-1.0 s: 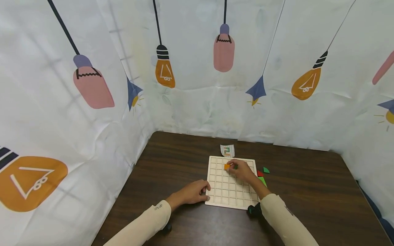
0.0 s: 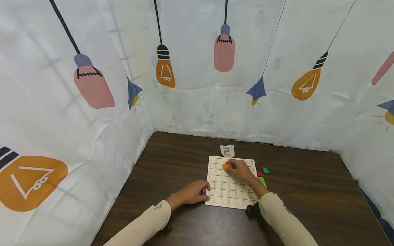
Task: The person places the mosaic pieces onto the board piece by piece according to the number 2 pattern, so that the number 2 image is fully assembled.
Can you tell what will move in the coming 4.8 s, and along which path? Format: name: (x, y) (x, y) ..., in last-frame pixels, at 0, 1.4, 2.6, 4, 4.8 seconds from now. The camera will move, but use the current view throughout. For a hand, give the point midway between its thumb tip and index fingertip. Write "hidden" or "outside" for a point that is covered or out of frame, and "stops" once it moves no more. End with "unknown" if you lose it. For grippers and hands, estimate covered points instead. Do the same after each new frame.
right hand: (220, 168) (220, 168) (220, 168) (257, 179) (257, 180)

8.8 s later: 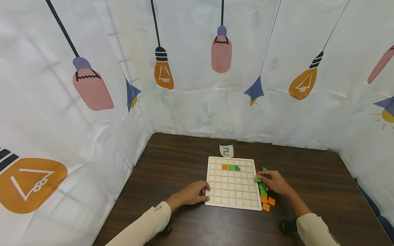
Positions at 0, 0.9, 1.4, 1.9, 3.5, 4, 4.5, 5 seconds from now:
light green square tile: (258, 178) (257, 180) (255, 180) (255, 177) (245, 172) (242, 173) (239, 173) (238, 173)
right hand: (253, 177) (252, 179) (250, 179) (249, 180) (239, 175) (236, 174) (234, 175) (233, 175)

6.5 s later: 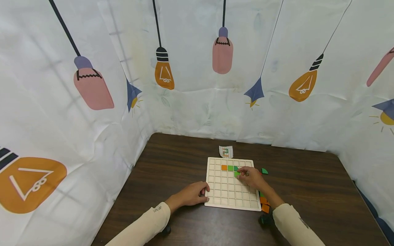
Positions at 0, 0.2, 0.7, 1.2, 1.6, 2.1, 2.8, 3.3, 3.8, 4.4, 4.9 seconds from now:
right hand: (233, 176) (233, 176) (234, 175) (251, 170) (258, 171) (260, 172) (259, 172) (260, 173) (260, 175) (260, 171) (257, 172)

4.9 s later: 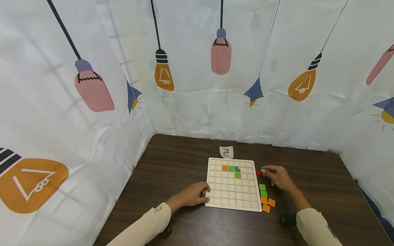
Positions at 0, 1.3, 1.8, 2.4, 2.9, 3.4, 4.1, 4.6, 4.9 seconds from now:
dark green quarter-circle tile: (263, 170) (260, 170) (256, 172) (251, 172) (244, 178) (239, 180) stops
right hand: (258, 171) (253, 173) (249, 175) (245, 175) (238, 180) (233, 182) stops

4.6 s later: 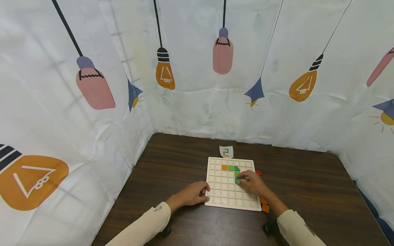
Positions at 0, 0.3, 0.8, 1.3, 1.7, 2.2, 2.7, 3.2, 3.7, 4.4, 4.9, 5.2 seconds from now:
right hand: (232, 182) (232, 182) (232, 183) (233, 182) (232, 182) (241, 175) (254, 182) (258, 186) stops

